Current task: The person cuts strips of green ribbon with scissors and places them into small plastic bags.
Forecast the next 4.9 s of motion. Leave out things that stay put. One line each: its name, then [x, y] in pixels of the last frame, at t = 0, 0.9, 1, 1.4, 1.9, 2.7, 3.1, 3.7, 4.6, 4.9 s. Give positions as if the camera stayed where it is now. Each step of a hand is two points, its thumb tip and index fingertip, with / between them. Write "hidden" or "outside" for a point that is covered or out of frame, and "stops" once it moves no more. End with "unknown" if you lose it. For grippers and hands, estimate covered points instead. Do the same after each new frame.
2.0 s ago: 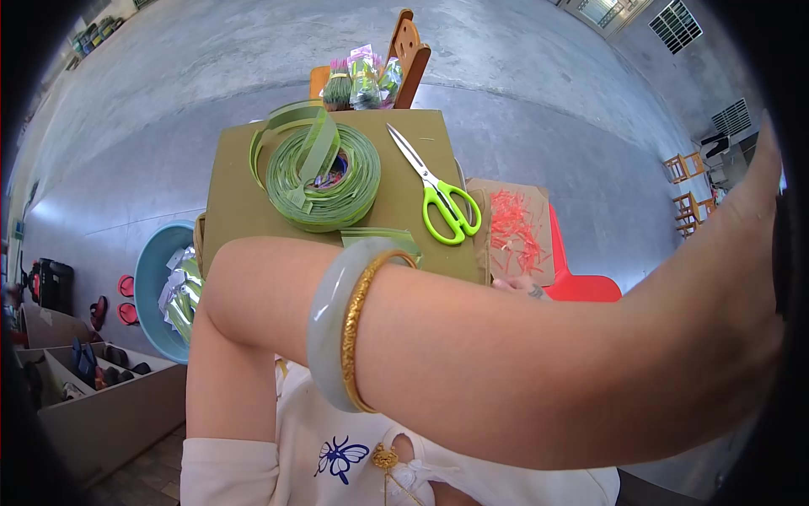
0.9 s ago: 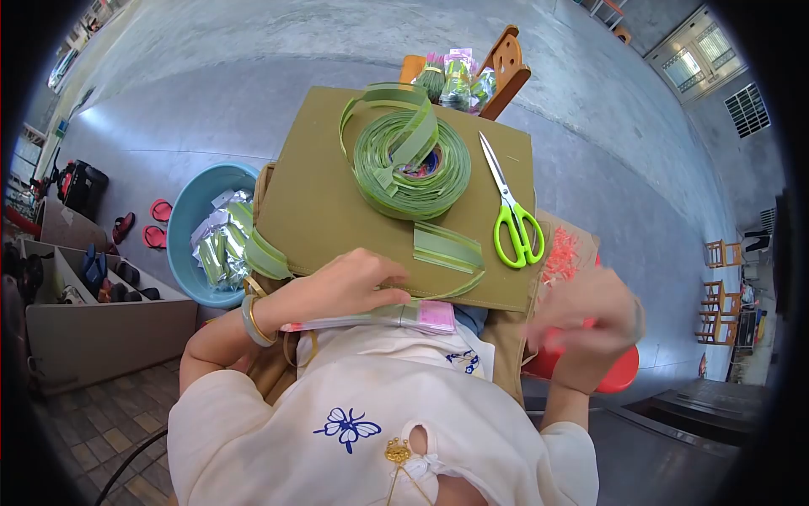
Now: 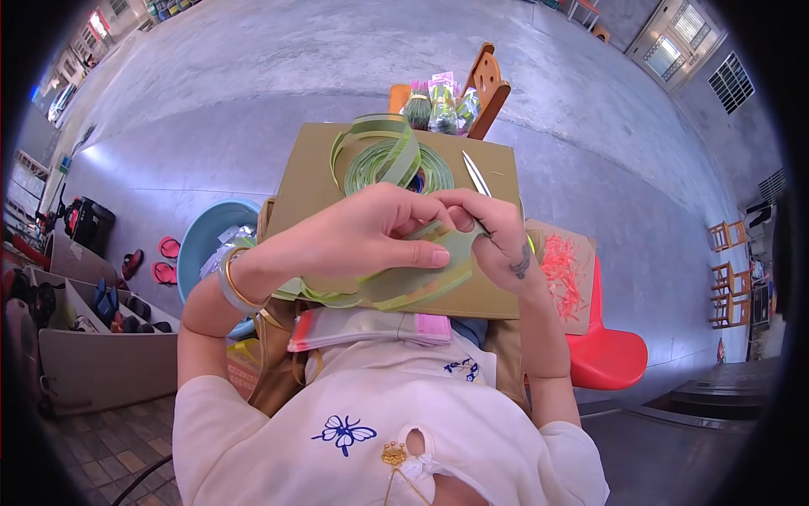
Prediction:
green ribbon strip: [404, 278] [376, 184] [358, 186] [409, 184] [490, 178] [406, 197] [399, 207] [388, 210] [448, 198] [437, 174]
left hand: [445, 267]/[454, 243] [451, 135]/[450, 124] [426, 123]/[433, 115] [304, 253]/[318, 255] [472, 254]/[483, 220] [441, 152]/[440, 141] [417, 172]/[416, 166] [397, 149]/[396, 146] [387, 254]/[403, 228] [490, 129]/[486, 128]
right hand: [457, 221]/[437, 201] [391, 160]/[376, 142] [407, 139]/[382, 129] [590, 122]/[583, 103] [526, 126]/[493, 103] [475, 143]/[400, 124] [376, 217]/[360, 190] [381, 201]/[356, 207] [522, 141]/[497, 136] [527, 142]/[430, 119]

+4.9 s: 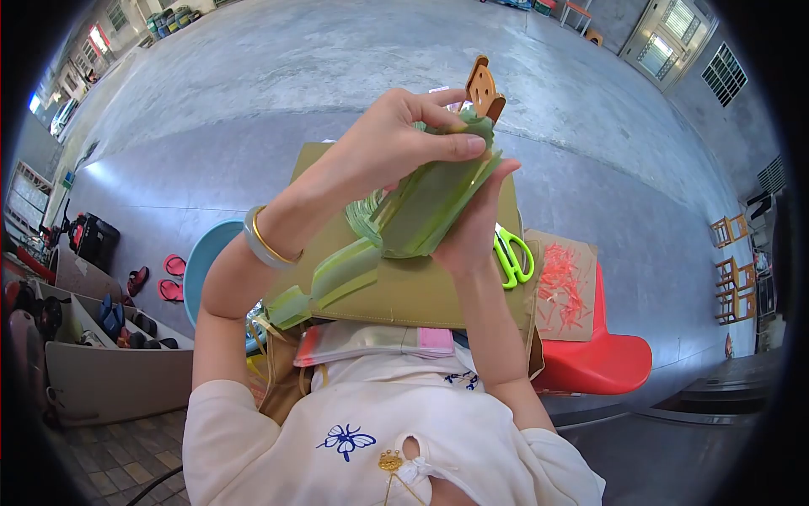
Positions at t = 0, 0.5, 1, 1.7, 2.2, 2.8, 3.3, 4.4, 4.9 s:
green ribbon strip: [430, 196] [457, 191] [478, 218] [433, 230] [410, 243] [413, 261] [400, 243] [446, 220] [440, 233]
left hand: [478, 149]/[476, 148] [407, 224]/[421, 220] [339, 294]/[348, 291] [450, 172]/[457, 160] [405, 211]/[418, 199] [388, 225]/[400, 208] [376, 172]/[384, 194] [389, 272]/[417, 262] [401, 281]/[428, 276]
right hand: [517, 159]/[423, 141] [455, 168]/[447, 155] [544, 163]/[539, 152] [471, 194]/[398, 206] [395, 271]/[377, 266] [407, 261]/[374, 263] [416, 259]/[401, 209] [455, 208]/[424, 205] [450, 216]/[411, 211]

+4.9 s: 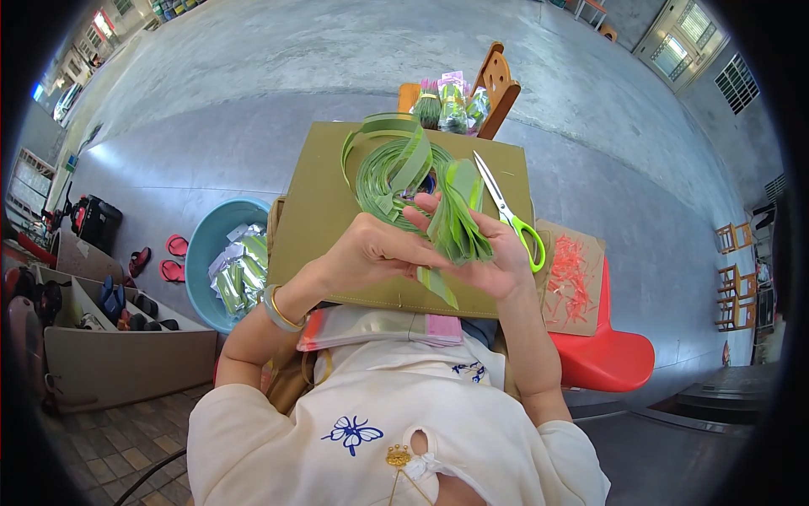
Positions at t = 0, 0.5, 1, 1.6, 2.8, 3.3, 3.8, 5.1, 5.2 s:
green ribbon strip: [458, 218] [480, 196] [485, 194] [425, 219] [461, 176] [467, 189] [427, 219] stops
small clear plastic bag: hidden hidden hidden hidden [405, 195] [391, 166] [392, 160] [417, 191] [413, 189]
left hand: [415, 265]/[443, 261] [430, 235]/[432, 226] [444, 251]/[448, 234] [405, 231]/[403, 195] [400, 192]/[397, 141] [379, 194]/[390, 165] [396, 199]/[401, 158] [409, 237]/[434, 224] [412, 235]/[438, 220]
right hand: [467, 201]/[427, 193] [481, 189]/[456, 176] [481, 193]/[452, 181] [440, 230]/[427, 230] [466, 177]/[438, 178] [466, 186]/[442, 196] [427, 221]/[411, 234] [437, 237]/[417, 250] [440, 237]/[419, 250]

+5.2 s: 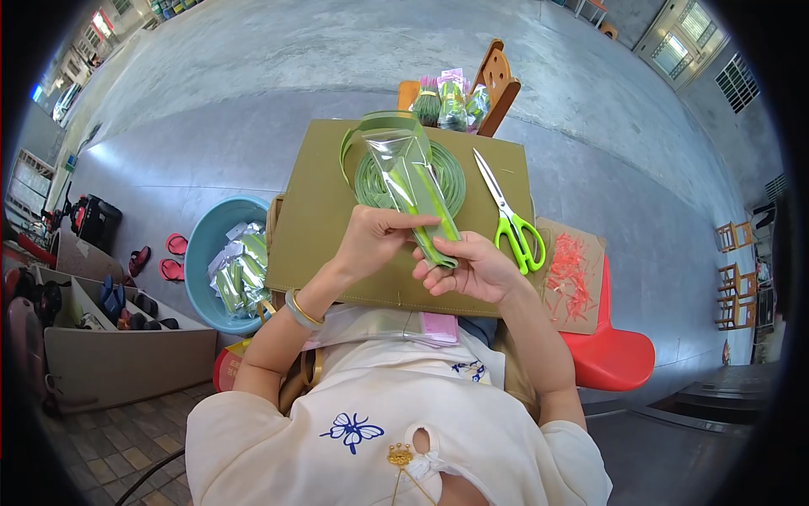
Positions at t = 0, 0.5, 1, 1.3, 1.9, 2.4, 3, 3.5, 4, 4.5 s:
green ribbon strip: [425, 213] [412, 204] [395, 178] [396, 179] [399, 180] [396, 177] [396, 177] [395, 188] [403, 209] [402, 212]
small clear plastic bag: [412, 187] [402, 187] [391, 175] [396, 179] [398, 182] [397, 184] [397, 184] [396, 191] [403, 207] [401, 202]
thin red peel-off strip: hidden hidden hidden [423, 249] [563, 252] hidden hidden hidden hidden hidden
left hand: [411, 233]/[437, 218] [412, 236]/[431, 216] [415, 245]/[424, 204] [411, 245]/[401, 200] [394, 245]/[377, 201] [358, 246]/[357, 205] [392, 238]/[405, 216] [397, 243]/[407, 227] [399, 270]/[394, 266] [387, 258]/[380, 266]
right hand: [439, 235]/[418, 248] [436, 253]/[433, 230] [402, 240]/[409, 213] [433, 252]/[435, 239] [562, 239]/[568, 242] [573, 285]/[570, 286] [564, 290]/[563, 294] [496, 239]/[500, 222] [429, 266]/[433, 261] [418, 258]/[422, 262]

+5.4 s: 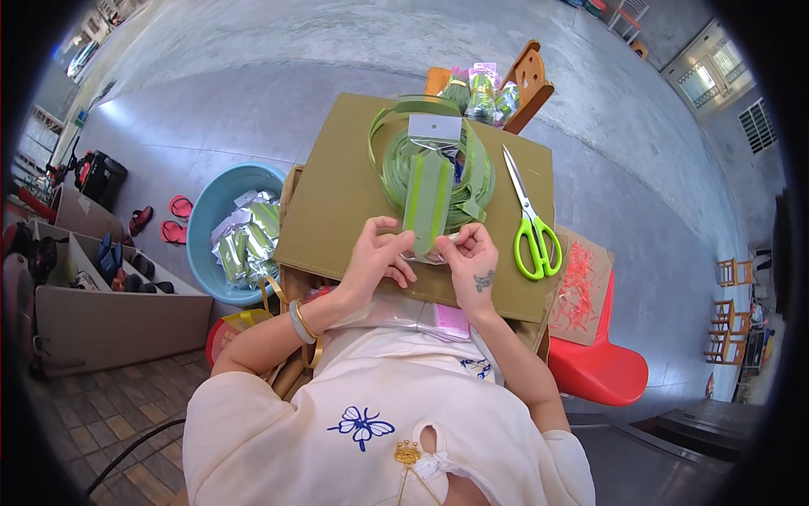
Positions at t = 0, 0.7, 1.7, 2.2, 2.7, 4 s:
green ribbon strip: hidden hidden [275, 227] [335, 239] [336, 237] [374, 192]
roll of green ribbon: [437, 175] [437, 175] [442, 172] [458, 185] stops
green-handled scissors: [530, 219] [530, 219] [531, 218] [530, 218] [563, 206] [507, 267]
left hand: [410, 240]/[408, 247] [234, 219]/[216, 193] [202, 231]/[196, 211] [366, 244]/[358, 233] [385, 248]/[380, 213] [413, 143]/[413, 154]
right hand: [441, 237]/[456, 240] [547, 224]/[554, 215] [529, 243]/[548, 236] [531, 241]/[548, 237] [561, 224]/[553, 226] [546, 294]/[487, 297]

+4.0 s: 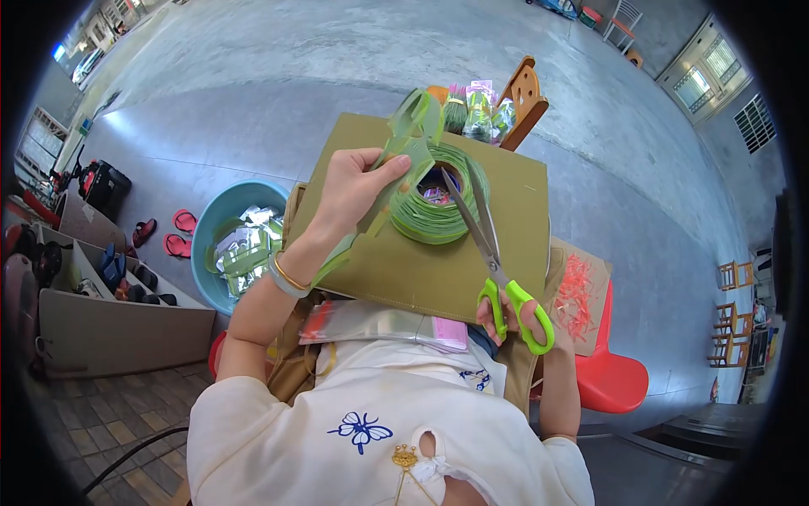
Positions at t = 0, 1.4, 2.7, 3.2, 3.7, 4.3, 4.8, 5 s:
green ribbon strip: [373, 209] [327, 191] [447, 193] [485, 176] [459, 190] [515, 176] [479, 181] [472, 165]
green-handled scissors: [501, 278] [524, 227] [569, 269] stops
left hand: [409, 162]/[410, 173] [398, 131]/[388, 159] [538, 147]/[544, 134] [380, 218]/[407, 216] [528, 161]/[536, 144] [421, 216]/[431, 217] [463, 188]/[459, 185] [549, 119]/[536, 105]
right hand: [538, 303]/[482, 308] [524, 250]/[539, 239] [550, 150]/[473, 113] [618, 123]/[606, 104] [578, 126]/[540, 94] [640, 136]/[638, 124] [549, 125]/[533, 113] [543, 114]/[503, 87]

